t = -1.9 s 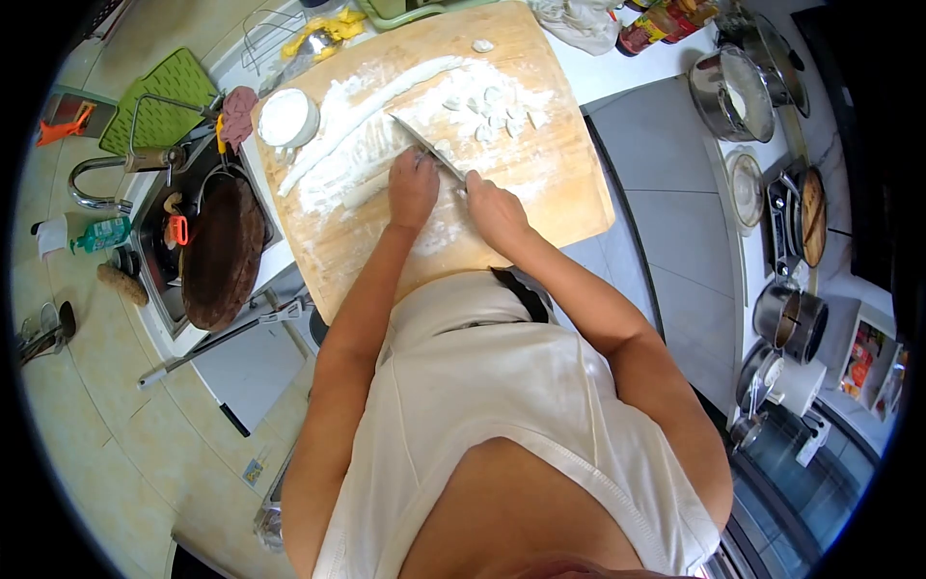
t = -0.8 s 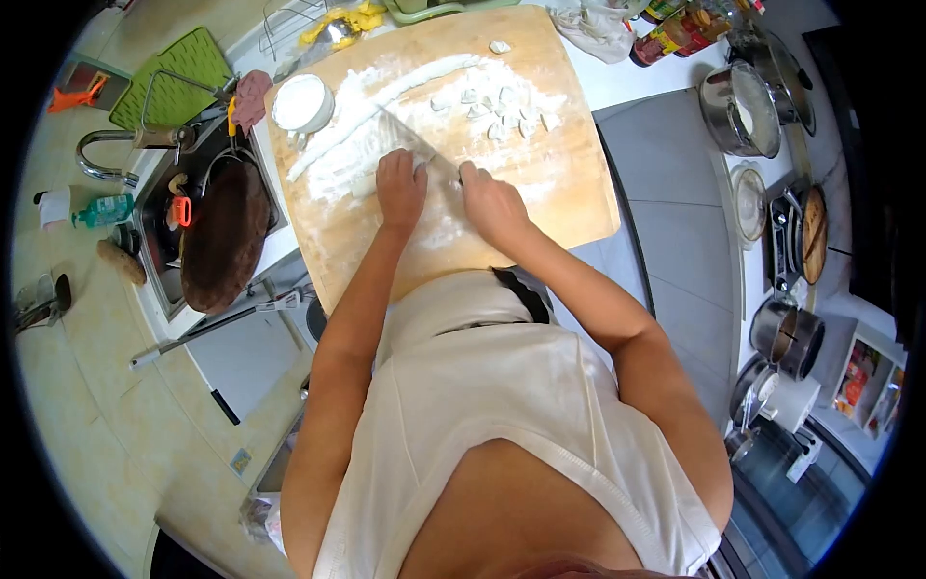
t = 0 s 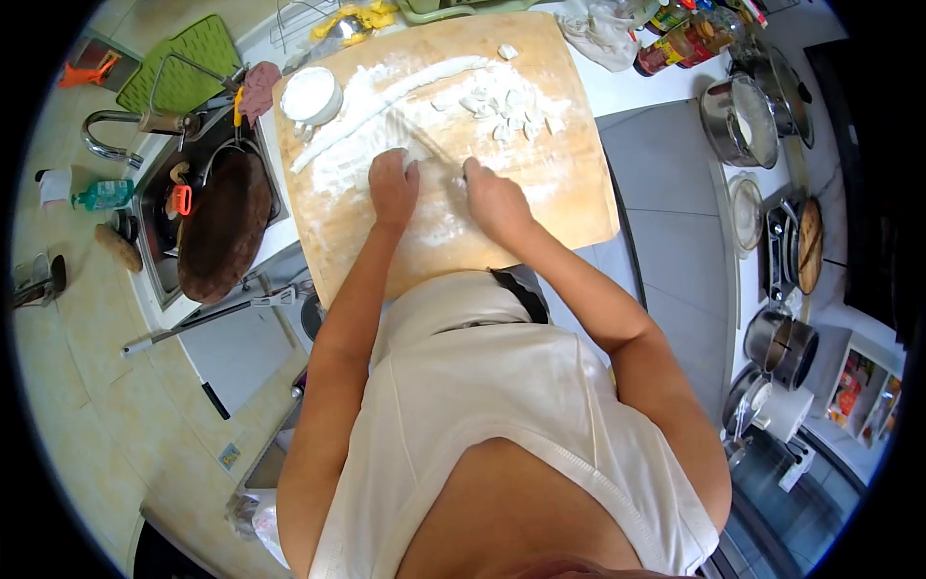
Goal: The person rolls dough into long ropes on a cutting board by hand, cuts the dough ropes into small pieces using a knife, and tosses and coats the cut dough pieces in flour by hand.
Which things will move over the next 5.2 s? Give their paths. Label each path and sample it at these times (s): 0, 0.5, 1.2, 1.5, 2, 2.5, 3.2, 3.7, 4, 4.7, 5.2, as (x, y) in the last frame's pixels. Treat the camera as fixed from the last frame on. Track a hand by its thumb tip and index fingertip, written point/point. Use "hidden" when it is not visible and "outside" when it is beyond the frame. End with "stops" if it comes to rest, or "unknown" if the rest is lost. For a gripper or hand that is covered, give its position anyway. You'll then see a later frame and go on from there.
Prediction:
steel cleaver with black handle: (430, 143) (417, 158) (412, 175) (413, 139) (393, 175) (388, 175) (389, 196) (382, 171) (379, 204) (443, 153) (499, 162)
shorter white dough rope: (383, 171) (384, 162) (379, 179) (375, 174) (365, 170) (363, 171) (365, 192) (359, 196) (356, 199) hidden hidden
left hand: (413, 168)/(405, 154) (408, 162)/(400, 152) (405, 179)/(401, 179) (396, 181)/(390, 168) (382, 174)/(375, 168) (381, 175)/(371, 170) (384, 197)/(375, 190) (369, 202)/(355, 192) (364, 201)/(355, 199) (375, 182)/(358, 163) (419, 180)/(410, 164)
right hand: (471, 184)/(477, 179) (450, 194)/(457, 189) (454, 214)/(457, 208) (434, 179)/(447, 173) (437, 214)/(442, 204) (429, 210)/(433, 199) (433, 231)/(440, 219) (422, 211)/(431, 199) (431, 231)/(433, 222) (473, 202)/(484, 190) (526, 210)/(535, 199)

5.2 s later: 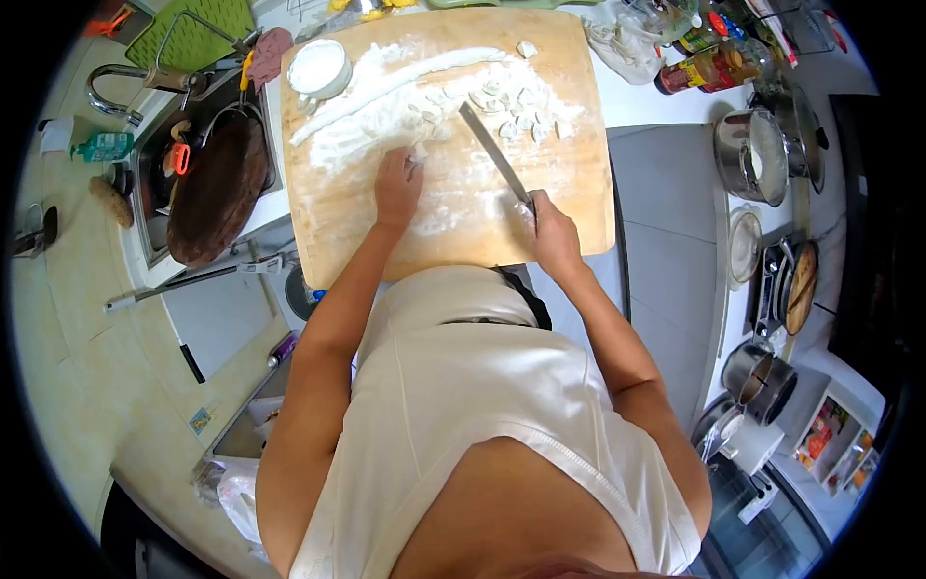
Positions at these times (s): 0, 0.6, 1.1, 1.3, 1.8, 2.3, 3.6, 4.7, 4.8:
steel cleaver with black handle: (502, 161) (515, 142) (573, 108) (572, 95) stops
long white dough rope: (389, 83) (389, 83) (389, 83) (389, 83) (389, 83) (389, 83) (385, 76) (414, 186) (416, 188)
pile of small cut dough pieces: (514, 110) (514, 110) (505, 103) (505, 104) (499, 104) (486, 106) (484, 98) (474, 68) (474, 68)
left hand: (418, 168)/(411, 150) (447, 179)/(437, 143) (469, 130)/(460, 97) (375, 78)/(357, 56) (336, 58)/(328, 56) (438, 96)/(433, 83) (406, 73)/(403, 68) (378, 212)/(378, 186) (386, 218)/(385, 189)
right hand: (523, 213)/(533, 204) (526, 195)/(539, 187) (577, 147)/(588, 136) (580, 131)/(587, 114) (510, 121)/(522, 91) (481, 121)/(478, 89) (452, 110)/(459, 84) (498, 186)/(497, 166) (483, 201)/(482, 166)

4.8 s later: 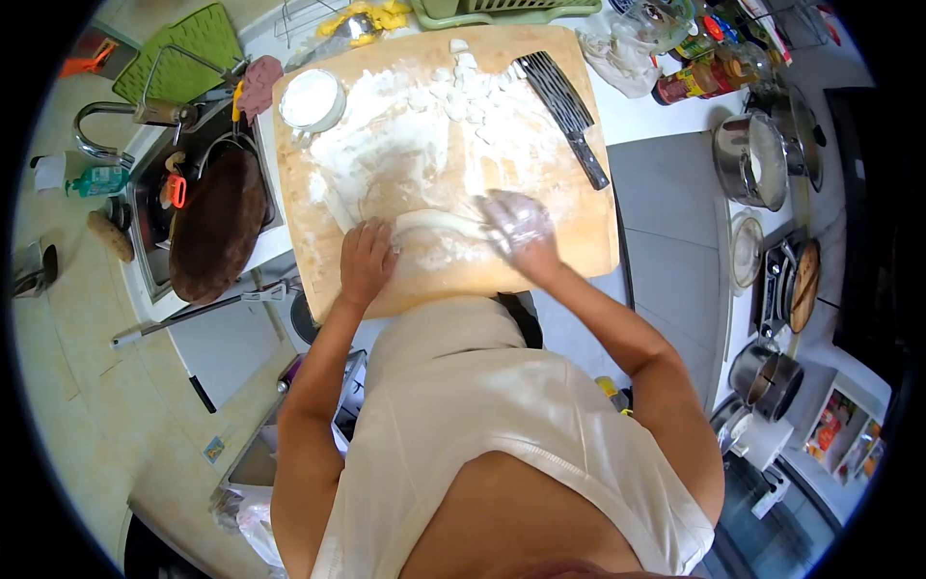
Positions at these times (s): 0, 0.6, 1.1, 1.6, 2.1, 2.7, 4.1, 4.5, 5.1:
steel cleaver with black handle: (567, 114) (567, 114) (567, 114) (567, 114) (567, 114) (567, 114) (567, 114) (568, 116) (562, 176)
long white dough rope: (418, 220) (414, 199) (423, 187) (433, 194) (430, 231) (434, 214) (447, 228) (453, 191) (458, 196)
left hand: (390, 252)/(388, 224) (372, 228)/(364, 196) (360, 204)/(348, 173) (373, 191)/(358, 161) (482, 234)/(496, 199) (480, 227)/(490, 192) (396, 248)/(396, 212) (483, 187)/(490, 159) (526, 193)/(536, 172)
right hand: (487, 232)/(485, 198) (475, 216)/(471, 177) (492, 169)/(505, 131) (511, 148)/(527, 114) (511, 212)/(514, 177) (504, 209)/(509, 173) (532, 213)/(535, 180) (572, 152)/(579, 129) (572, 241)/(583, 216)

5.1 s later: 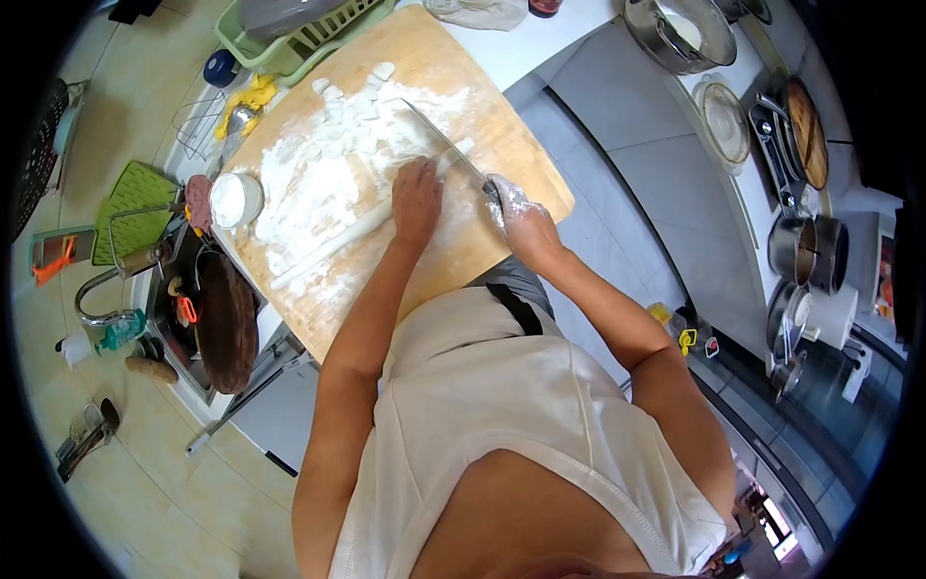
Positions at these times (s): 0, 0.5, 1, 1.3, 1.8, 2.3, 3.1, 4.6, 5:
steel cleaver with black handle: (454, 151) (446, 137) (444, 162) (436, 147) (441, 182) (440, 159) (433, 178) (394, 203) (398, 217)
long white dough rope: (376, 217) (369, 223) (363, 226) (360, 228) (357, 231) (351, 235) (341, 242) (324, 253) (321, 256)
left hand: (438, 181)/(435, 158) (438, 179)/(438, 156) (431, 167)/(428, 159) (425, 169)/(421, 158) (432, 186)/(427, 177) (419, 190)/(413, 177) (402, 196)/(394, 183) (385, 217)/(376, 208) (387, 222)/(383, 215)
right hand: (493, 208)/(494, 178) (483, 190)/(484, 170) (486, 214)/(482, 191) (470, 195)/(475, 179) (480, 236)/(480, 221) (475, 217)/(475, 193) (470, 233)/(473, 217) (441, 251)/(443, 233) (437, 262)/(440, 245)

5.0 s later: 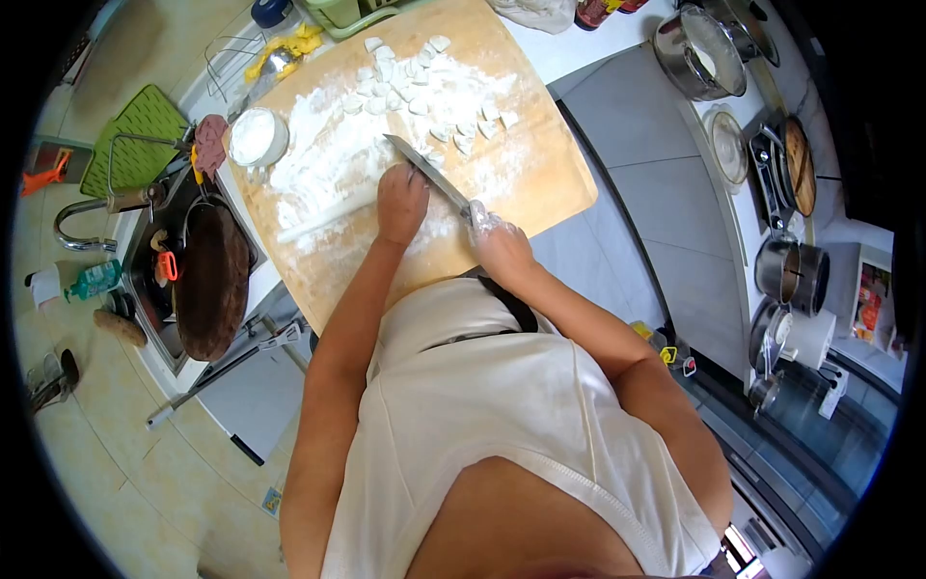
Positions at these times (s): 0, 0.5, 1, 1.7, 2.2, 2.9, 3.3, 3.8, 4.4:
steel cleaver with black handle: (437, 179) (420, 180) (406, 173) (395, 161) (382, 174) (377, 189) (370, 185) (370, 196) (361, 193)
long white dough rope: (346, 208) (335, 214) (334, 214) (326, 217) (325, 216) (323, 220) stops
left hand: (422, 185)/(420, 176) (398, 173)/(392, 165) (394, 191)/(387, 177) (377, 190)/(367, 173) (374, 186)/(363, 176) (372, 204)/(367, 192) (352, 189)/(341, 180) (352, 196)/(340, 187) (352, 198)/(346, 190)
right hand: (472, 228)/(475, 213) (464, 230)/(466, 216) (453, 222)/(454, 205) (443, 213)/(441, 192) (426, 207)/(428, 196) (421, 220)/(423, 199) (429, 223)/(425, 206) (418, 229)/(420, 208) (421, 219)/(419, 205)

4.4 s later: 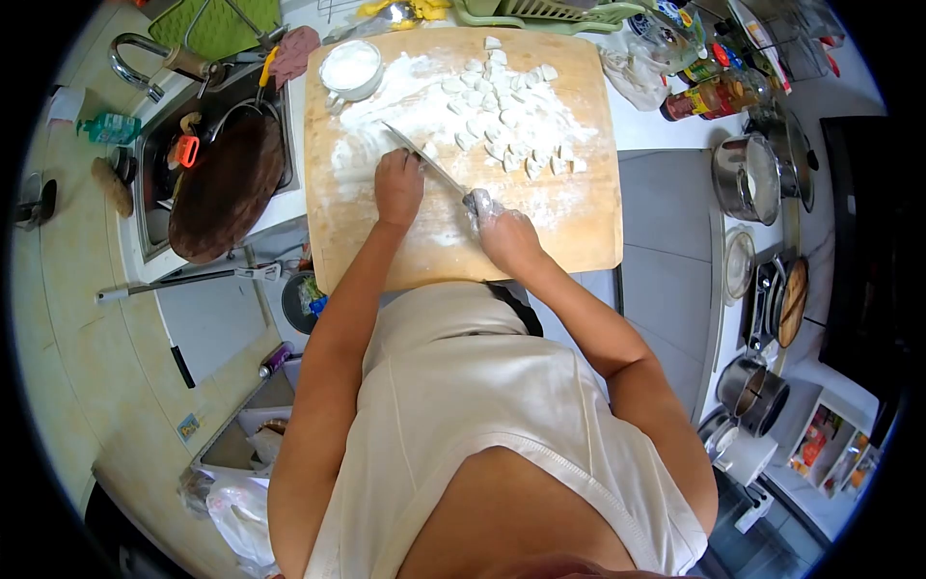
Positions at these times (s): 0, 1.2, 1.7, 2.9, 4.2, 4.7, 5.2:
steel cleaver with black handle: (435, 168) (421, 177) (418, 190) (395, 168) (381, 203) (379, 220) (380, 194)
long white dough rope: (375, 174) (368, 177) (371, 184) (355, 180) (350, 196) (354, 217) hidden
left hand: (416, 169)/(415, 159) (402, 168)/(398, 158) (398, 184)/(394, 176) (373, 184)/(367, 172) (360, 200)/(351, 192) (363, 218)/(349, 208) (365, 215)/(355, 201)
right hand: (480, 216)/(481, 203) (456, 221)/(462, 209) (464, 242)/(464, 223) (434, 210)/(439, 191) (424, 237)/(426, 218) (434, 251)/(429, 236) (423, 230)/(424, 210)

